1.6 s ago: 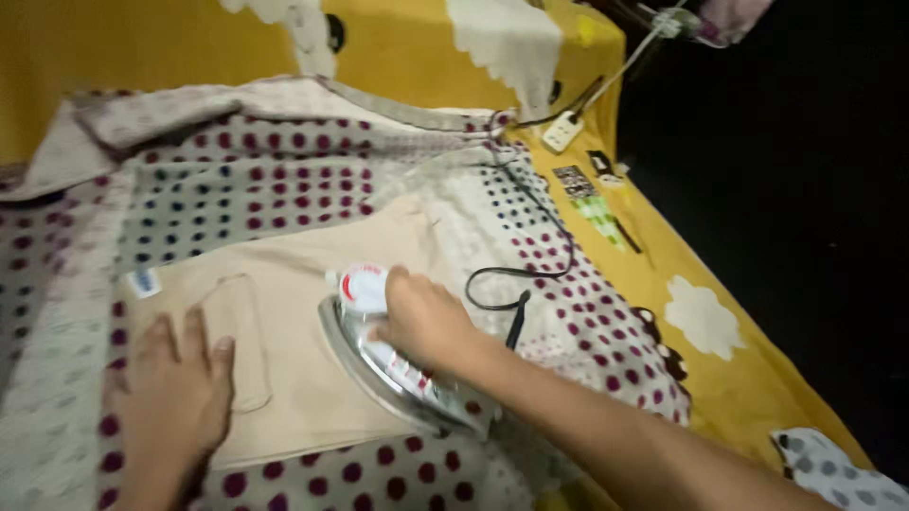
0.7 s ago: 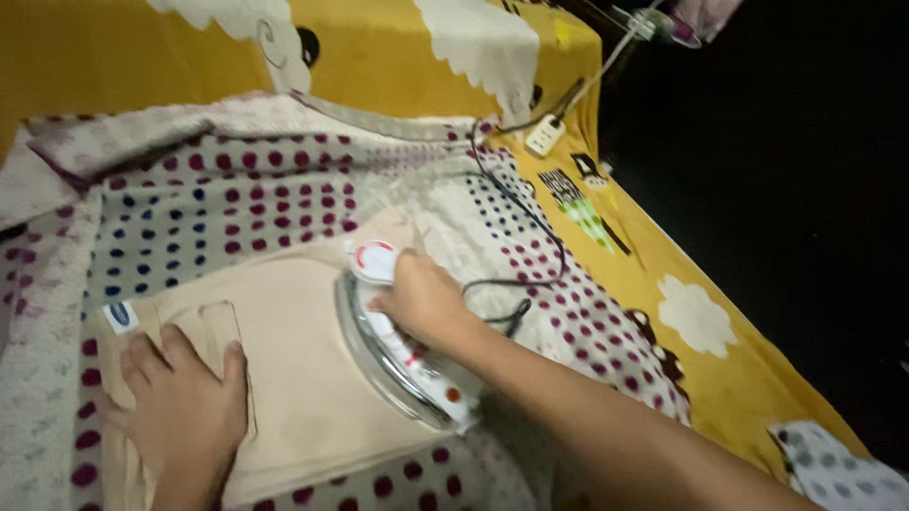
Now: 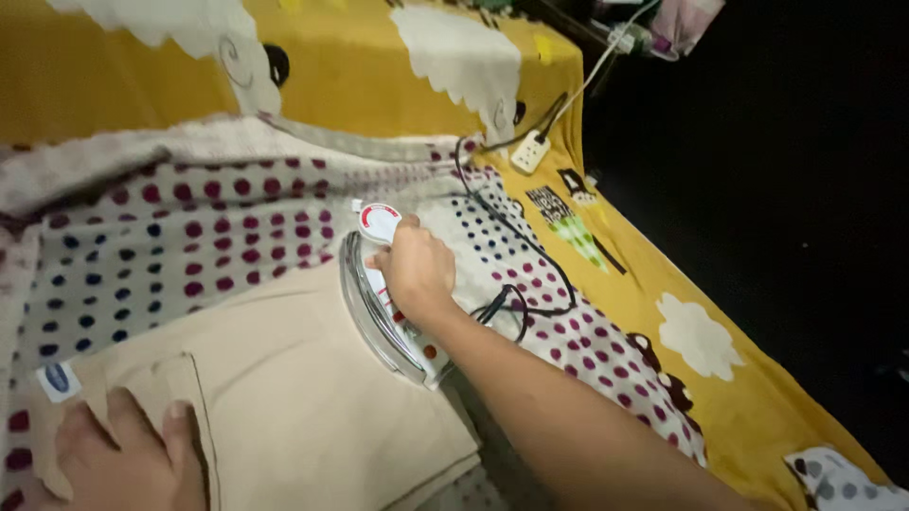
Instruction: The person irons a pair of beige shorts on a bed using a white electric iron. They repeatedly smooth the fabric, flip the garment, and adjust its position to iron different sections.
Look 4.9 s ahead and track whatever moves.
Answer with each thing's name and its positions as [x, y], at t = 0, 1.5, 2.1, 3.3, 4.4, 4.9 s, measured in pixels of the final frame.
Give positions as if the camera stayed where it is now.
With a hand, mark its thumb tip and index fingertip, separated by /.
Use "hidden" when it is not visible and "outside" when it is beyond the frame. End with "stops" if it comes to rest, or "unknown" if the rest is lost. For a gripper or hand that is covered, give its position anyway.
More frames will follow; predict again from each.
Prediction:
white electric iron: [398, 298] [429, 386] [407, 325] [436, 448] [369, 458] [247, 505]
beige shorts: [270, 405] [270, 405] [270, 405] [270, 405] [242, 384] [252, 356]
left hand: [173, 410]/[112, 408] [194, 421]/[148, 395] [322, 383]/[275, 349] [134, 462]/[35, 453] [35, 465]/[6, 499] [8, 475]/[26, 487]
right hand: [371, 254]/[405, 233] [403, 346]/[427, 323] [390, 290]/[425, 270] [394, 439]/[407, 375] [339, 491]/[349, 398] outside/[235, 457]

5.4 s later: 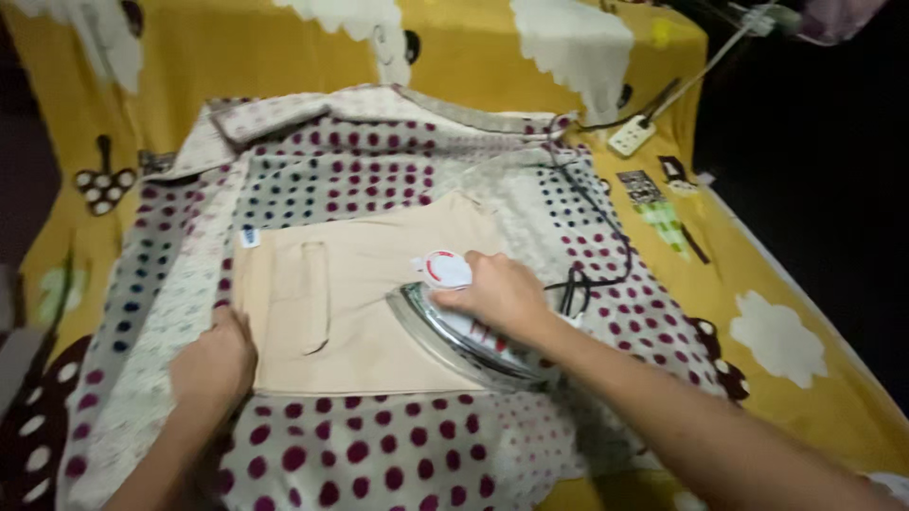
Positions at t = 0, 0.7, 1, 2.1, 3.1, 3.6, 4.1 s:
white electric iron: [469, 324] [492, 245] [491, 251] [508, 236] [538, 242] [624, 261] [601, 242]
beige shorts: [366, 302] [396, 290] [396, 290] [396, 290] [396, 290] [396, 290] [375, 295]
left hand: [245, 316]/[227, 326] [379, 301]/[359, 268] [379, 305]/[361, 271] [355, 319]/[338, 288] [439, 246]/[426, 212] [336, 294]/[308, 264] [240, 341]/[232, 347]
right hand: [432, 306]/[469, 280] [466, 210]/[505, 204] [471, 215]/[501, 205] [491, 202]/[520, 194] [520, 209]/[552, 198] [602, 226]/[639, 193] [466, 373]/[474, 330]

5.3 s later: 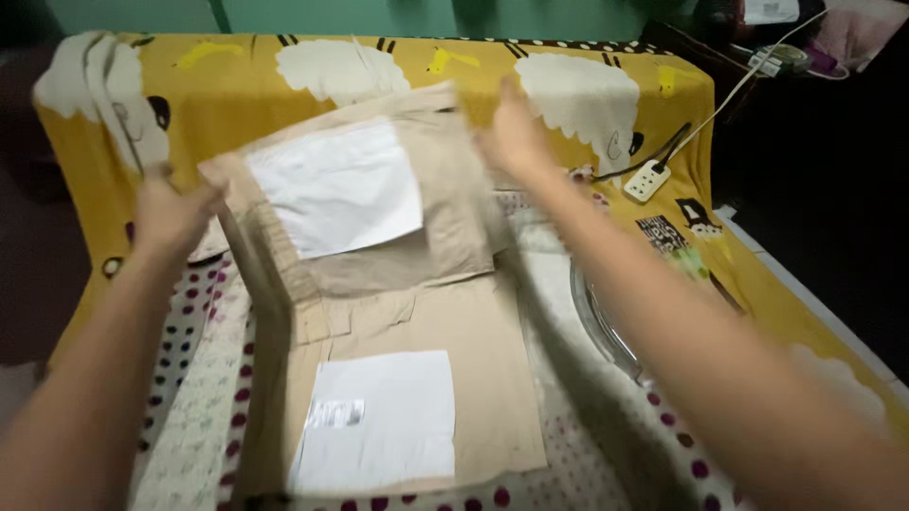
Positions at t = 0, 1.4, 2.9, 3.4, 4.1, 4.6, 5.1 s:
beige shorts: [386, 298] [385, 311] [368, 287] [354, 411] [364, 475] [384, 427] [378, 381]
left hand: [225, 201]/[208, 195] [289, 290]/[288, 309] [167, 229]/[199, 239] [60, 143]/[110, 156] outside [42, 242]/[42, 252] [238, 363]/[203, 357]
right hand: [484, 152]/[491, 129] [469, 283]/[472, 300] [537, 251]/[478, 252] [585, 295]/[513, 260] [733, 230]/[677, 215] [645, 174]/[652, 198] [456, 345]/[472, 304]

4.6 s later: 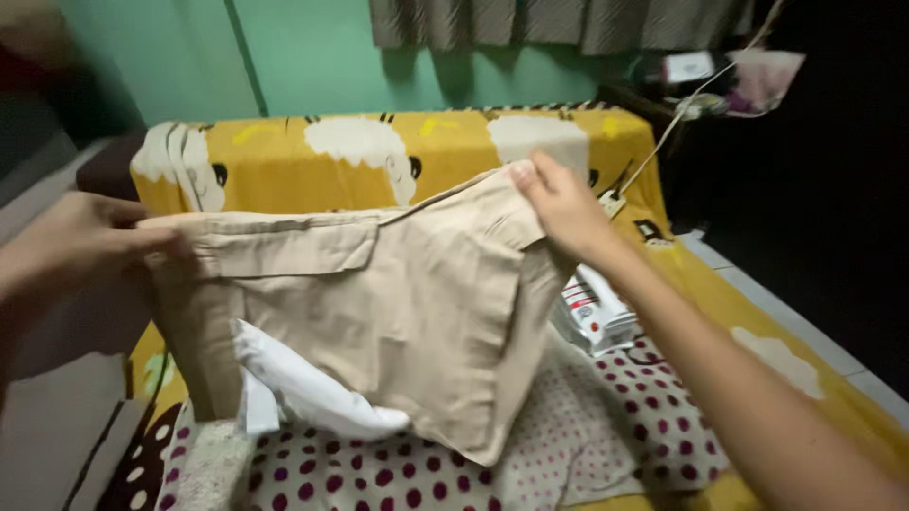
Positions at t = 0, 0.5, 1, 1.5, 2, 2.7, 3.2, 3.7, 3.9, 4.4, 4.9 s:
beige shorts: [362, 312] [379, 365] [371, 359] [369, 371] [366, 373] [354, 371] [366, 369] [365, 367] [374, 365] [369, 360] [380, 361]
left hand: [181, 235]/[175, 246] [275, 353]/[249, 352] [273, 389]/[247, 406] [258, 399]/[230, 411] [421, 322]/[411, 318] [436, 297]/[432, 295] [447, 292]/[433, 291] [351, 300]/[345, 302] [271, 360]/[270, 361] [264, 388]/[267, 380] [323, 378]/[307, 353]
right hand: [518, 176]/[534, 193] [437, 326]/[449, 297] [464, 381]/[473, 378] [457, 393]/[468, 394] [445, 384]/[462, 373] [435, 393]/[451, 383] [440, 406]/[450, 419] [447, 422]/[461, 409] [388, 419]/[386, 393] [370, 343]/[377, 337] [358, 377]/[378, 346]

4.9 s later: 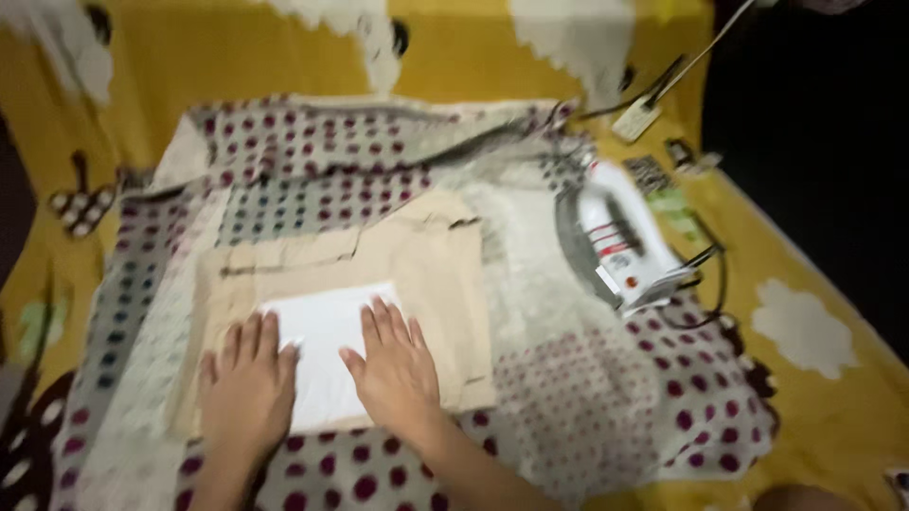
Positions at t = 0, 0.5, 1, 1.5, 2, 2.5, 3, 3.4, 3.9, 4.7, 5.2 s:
white electric iron: [614, 238] [614, 238] [614, 238] [644, 252] [593, 247] [375, 365] [350, 342] [330, 339] [300, 311] [328, 297] [386, 320]
beige shorts: [341, 319] [341, 319] [341, 319] [341, 319] [357, 324] [358, 310] [358, 311] [369, 320] [366, 310] [372, 314] [359, 309]
left hand: [292, 347]/[267, 311] [458, 252]/[441, 220] [561, 220]/[551, 208] [247, 345]/[211, 339] [205, 359]/[193, 375] [218, 381]/[226, 406] [220, 405]/[232, 403] [218, 412]/[229, 411] [221, 412]/[225, 401] [225, 416]/[239, 417] [222, 403]/[223, 407]
right hand: [342, 350]/[367, 306] [551, 354]/[554, 361] [678, 341]/[673, 356] [622, 221]/[632, 207] [566, 218]/[605, 237] [327, 380]/[362, 331] [299, 346]/[336, 295] [269, 332]/[312, 289] [242, 299]/[284, 261] [280, 288]/[316, 253] [339, 303]/[368, 273]

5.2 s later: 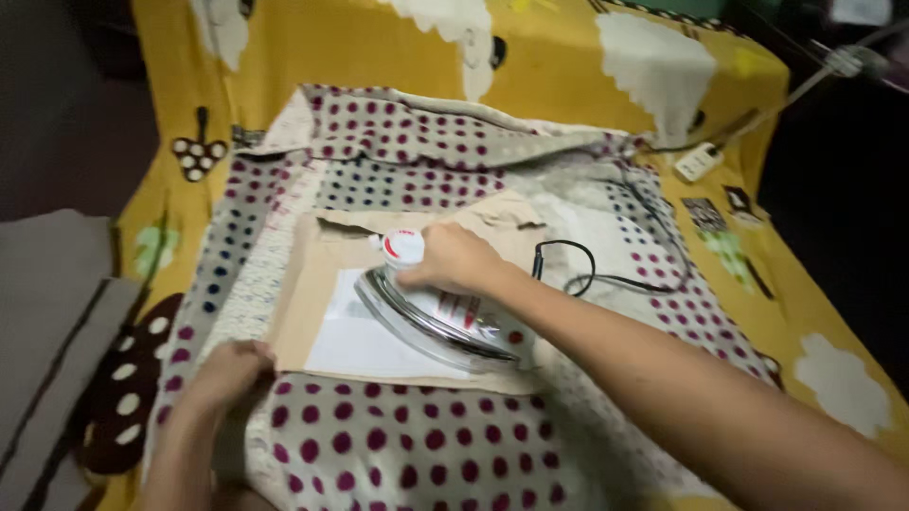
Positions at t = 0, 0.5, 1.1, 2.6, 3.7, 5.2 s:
white electric iron: [440, 305] [484, 318] [562, 332] [523, 274] [528, 306] [635, 330]
left hand: [273, 357]/[271, 361] [323, 281]/[300, 288] [317, 288]/[294, 298] [434, 290]/[416, 254] [420, 297]/[406, 263] [487, 230]/[487, 226]
right hand: [403, 282]/[430, 260] [456, 304]/[474, 274] [533, 326]/[547, 293] [510, 230]/[542, 225] [510, 275]/[532, 274] [611, 294]/[639, 288]

